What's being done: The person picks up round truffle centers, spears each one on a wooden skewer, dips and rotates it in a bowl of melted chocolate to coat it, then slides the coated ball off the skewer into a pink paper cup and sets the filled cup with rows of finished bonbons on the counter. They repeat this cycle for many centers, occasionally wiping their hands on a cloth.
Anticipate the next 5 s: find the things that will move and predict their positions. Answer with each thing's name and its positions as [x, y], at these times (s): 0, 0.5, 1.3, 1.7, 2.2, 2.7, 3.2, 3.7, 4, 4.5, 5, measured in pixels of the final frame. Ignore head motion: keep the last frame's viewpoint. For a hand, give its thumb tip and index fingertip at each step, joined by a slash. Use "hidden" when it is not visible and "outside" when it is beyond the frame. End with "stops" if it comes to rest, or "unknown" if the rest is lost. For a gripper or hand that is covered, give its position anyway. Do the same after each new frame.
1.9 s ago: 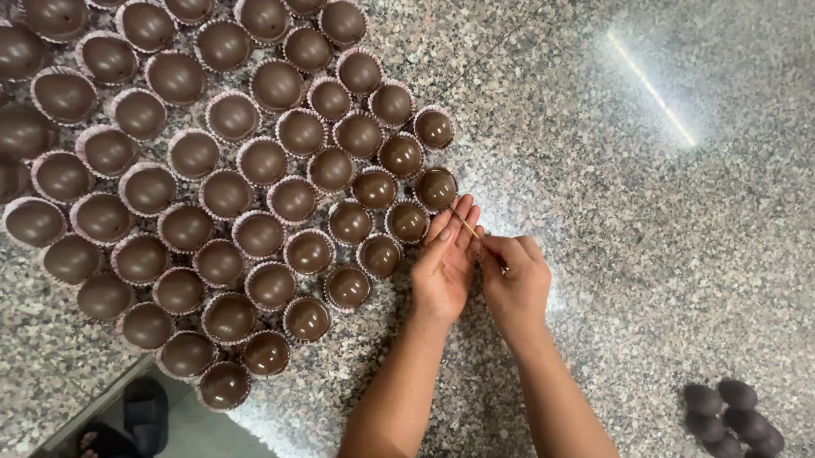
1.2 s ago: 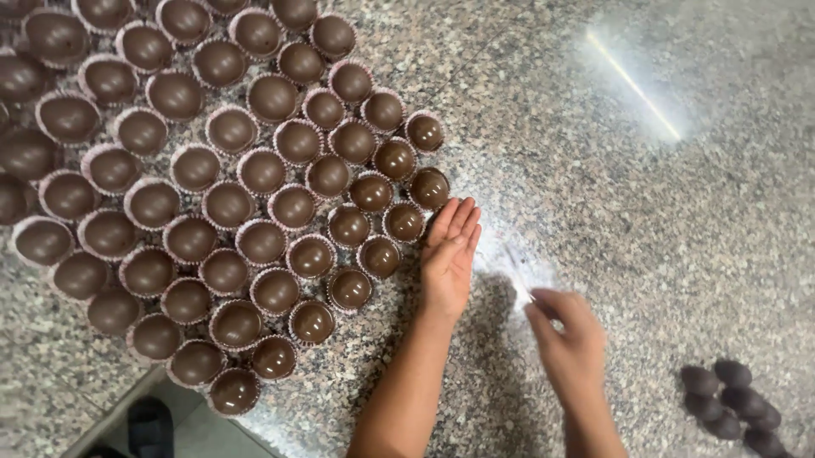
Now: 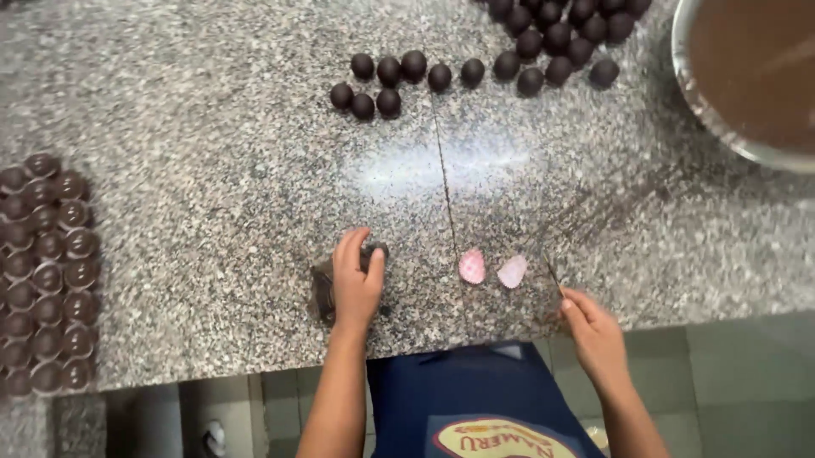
wooden skewer: [558, 284] [477, 208] [411, 123] [413, 131] [603, 167] [810, 88] [809, 54] outside outside [796, 55] outside
round chocolate truffle: [388, 103] [388, 103] [388, 103] [396, 107] [599, 125] [807, 46] [787, 33] [803, 24] [790, 27] [778, 38] [804, 21]
pink paper cup: [512, 271] [512, 271] [512, 271] [512, 271] [512, 271] [525, 214] [531, 227] [543, 218] [547, 216] [551, 214] [563, 202]
left hand: [377, 253]/[366, 232] [379, 164]/[367, 139] [385, 99]/[382, 66] [381, 106]/[380, 73] [500, 215]/[499, 195] [525, 202]/[521, 197] [534, 212]/[525, 209] [548, 201]/[534, 200] [553, 201]/[539, 199] [558, 198]/[543, 196] [565, 195]/[563, 180]
right hand: [566, 307]/[558, 295] [488, 219]/[482, 211] [421, 135]/[412, 135] [421, 136]/[413, 136] [610, 184]/[601, 175] outside/[807, 93] outside outside outside [814, 67]/[805, 61] outside

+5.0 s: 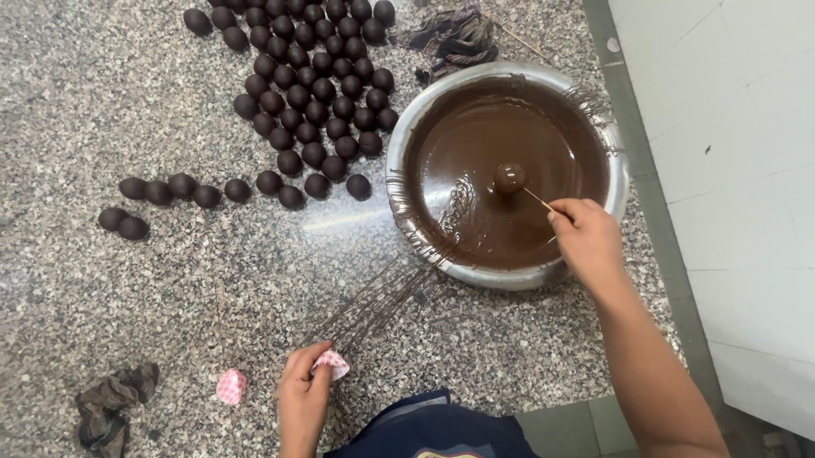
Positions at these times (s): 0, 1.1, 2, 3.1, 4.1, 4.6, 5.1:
wooden skewer: [541, 201] [530, 206] [509, 216] [497, 223] [491, 228] [488, 235] [482, 249]
round chocolate truffle: [509, 178] [505, 168] [481, 187] [471, 191] [463, 198] [458, 205] [455, 220]
pink paper cup: [331, 365] [351, 360] [352, 357] [360, 353] [373, 345] [383, 309] [397, 284]
left hand: [324, 364]/[326, 344] [345, 350]/[352, 336] [345, 347]/[354, 330] [358, 341]/[368, 328] [364, 326]/[378, 318] [363, 287]/[388, 285] [385, 265]/[403, 262]
right hand: [554, 212]/[553, 204] [536, 222]/[534, 212] [516, 227]/[517, 218] [502, 233]/[502, 225] [496, 239]/[497, 230] [493, 244]/[495, 235] [489, 262]/[489, 254]

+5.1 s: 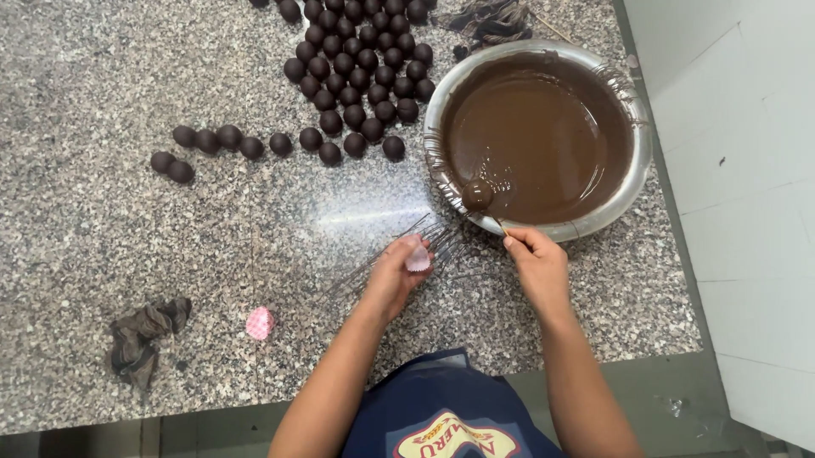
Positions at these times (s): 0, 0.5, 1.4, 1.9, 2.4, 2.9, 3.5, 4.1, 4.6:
wooden skewer: [502, 228] [506, 229] [451, 266] [443, 282] [372, 321] [230, 346] [2, 317] outside outside
round chocolate truffle: [478, 195] [480, 195] [422, 241] [416, 256] [352, 293] [226, 321] [12, 299] outside outside
pink paper cup: [416, 256] [422, 258] [423, 247] [416, 262] [353, 298] [226, 327] [12, 302] outside outside
left hand: [405, 239]/[422, 238] [428, 254]/[424, 246] [392, 229]/[424, 230] [378, 246]/[411, 242] [297, 292]/[335, 282] [149, 333]/[188, 317] [12, 338]/[27, 319] outside outside
right hand: [508, 240]/[508, 233] [510, 240]/[507, 232] [462, 278]/[458, 272] [453, 294]/[448, 290] [379, 330]/[376, 328] [235, 363]/[240, 356] [8, 322]/[16, 320] outside outside

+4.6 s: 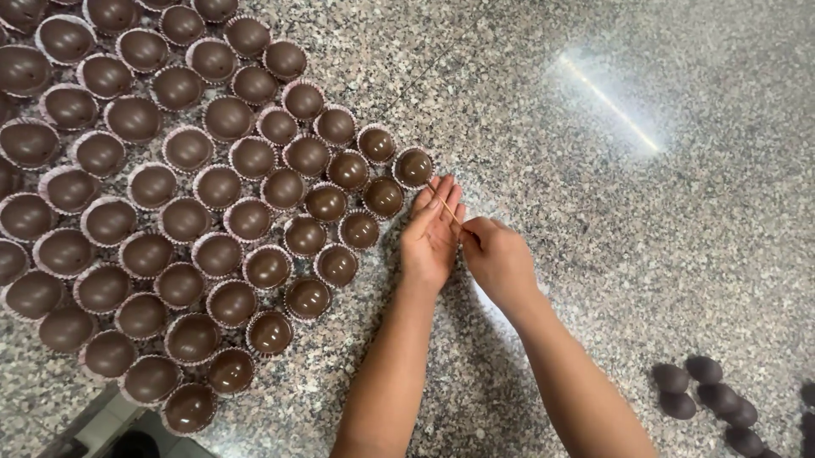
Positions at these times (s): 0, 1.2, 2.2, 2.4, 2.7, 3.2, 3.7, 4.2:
wooden skewer: [448, 210] [460, 215] [571, 348] [622, 433] outside outside outside outside
crumpled dark brown cloth: [568, 416] [568, 416] [568, 416] [568, 416] [568, 416] [568, 416] outside outside
left hand: [432, 202]/[438, 178] [425, 203]/[433, 177] [447, 219]/[443, 176] [484, 233]/[469, 197] [548, 334]/[544, 298] outside outside outside
right hand: [462, 234]/[463, 228] [479, 239]/[486, 240] [604, 404]/[595, 385] outside outside outside outside outside

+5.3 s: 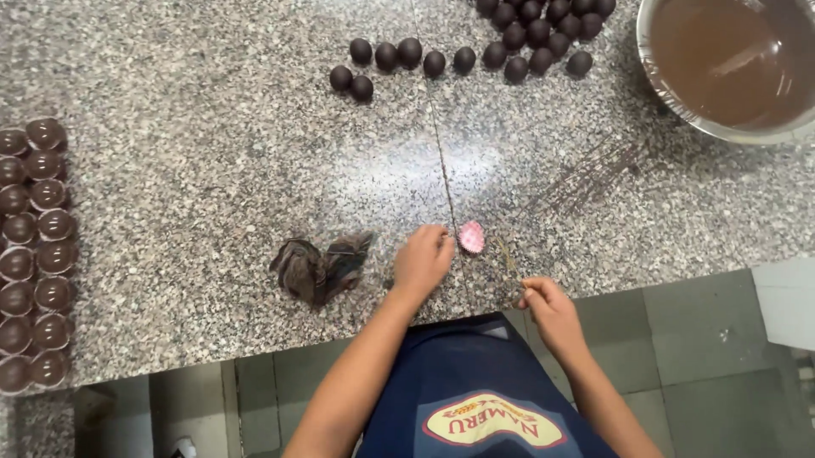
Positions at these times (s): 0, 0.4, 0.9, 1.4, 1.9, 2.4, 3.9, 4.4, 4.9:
wooden skewer: [512, 267] [523, 255] [503, 242] [499, 236] [501, 228] [488, 218] [368, 114] [407, 136] [654, 105]
round chocolate truffle: [362, 88] [362, 88] [362, 88] [362, 88] [362, 88] [362, 88] [362, 88] [383, 103] [660, 59]
pink checked paper cup: [471, 237] [458, 244] [433, 247] [422, 247] [432, 238] [423, 220] stops
pink checked paper cup: hidden hidden hidden hidden hidden [380, 233] [359, 118] [337, 160] [410, 211]
left hand: [448, 240]/[443, 235] [447, 236]/[446, 233] [426, 239]/[429, 233] [422, 239]/[421, 225] [417, 237]/[422, 222] [379, 229]/[378, 230] [354, 113]/[353, 111] [328, 162]/[332, 150] [403, 209]/[406, 200]
right hand: [528, 294]/[521, 288] [533, 283]/[527, 276] [517, 274]/[511, 269] [514, 264]/[509, 261] [519, 253]/[512, 251] [503, 238]/[497, 237] [382, 122]/[378, 128] [419, 144]/[415, 150] [650, 124]/[646, 121]

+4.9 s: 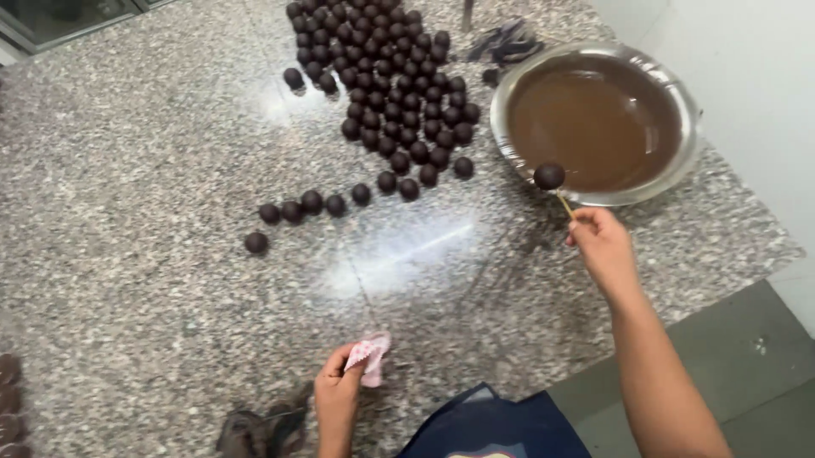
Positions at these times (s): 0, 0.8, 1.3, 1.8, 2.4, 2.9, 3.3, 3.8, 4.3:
wooden skewer: [567, 207] [618, 128] [612, 118] [614, 114] [600, 121] [603, 118] [610, 104] [610, 111] [616, 104]
round chocolate truffle: [549, 176] [606, 110] [598, 103] [601, 99] [589, 107] [592, 106] [592, 94] stops
pink checked paper cup: [369, 359] [457, 333] [452, 345] [455, 332] [456, 338] [460, 335] [462, 337] [471, 330] [475, 324]
left hand: [361, 358]/[364, 347] [453, 337]/[452, 325] [445, 348]/[443, 336] [450, 337]/[448, 325] [449, 341]/[447, 328] [454, 338]/[451, 325] [454, 342]/[452, 328] [465, 332]/[463, 321] [471, 331]/[468, 316]
right hand: [569, 226]/[566, 222] [634, 132]/[630, 131] [628, 122]/[625, 121] [631, 118]/[627, 117] [617, 122]/[616, 124] [621, 118]/[620, 121] [626, 106]/[622, 108] [626, 115]/[625, 117] [634, 105]/[630, 106]

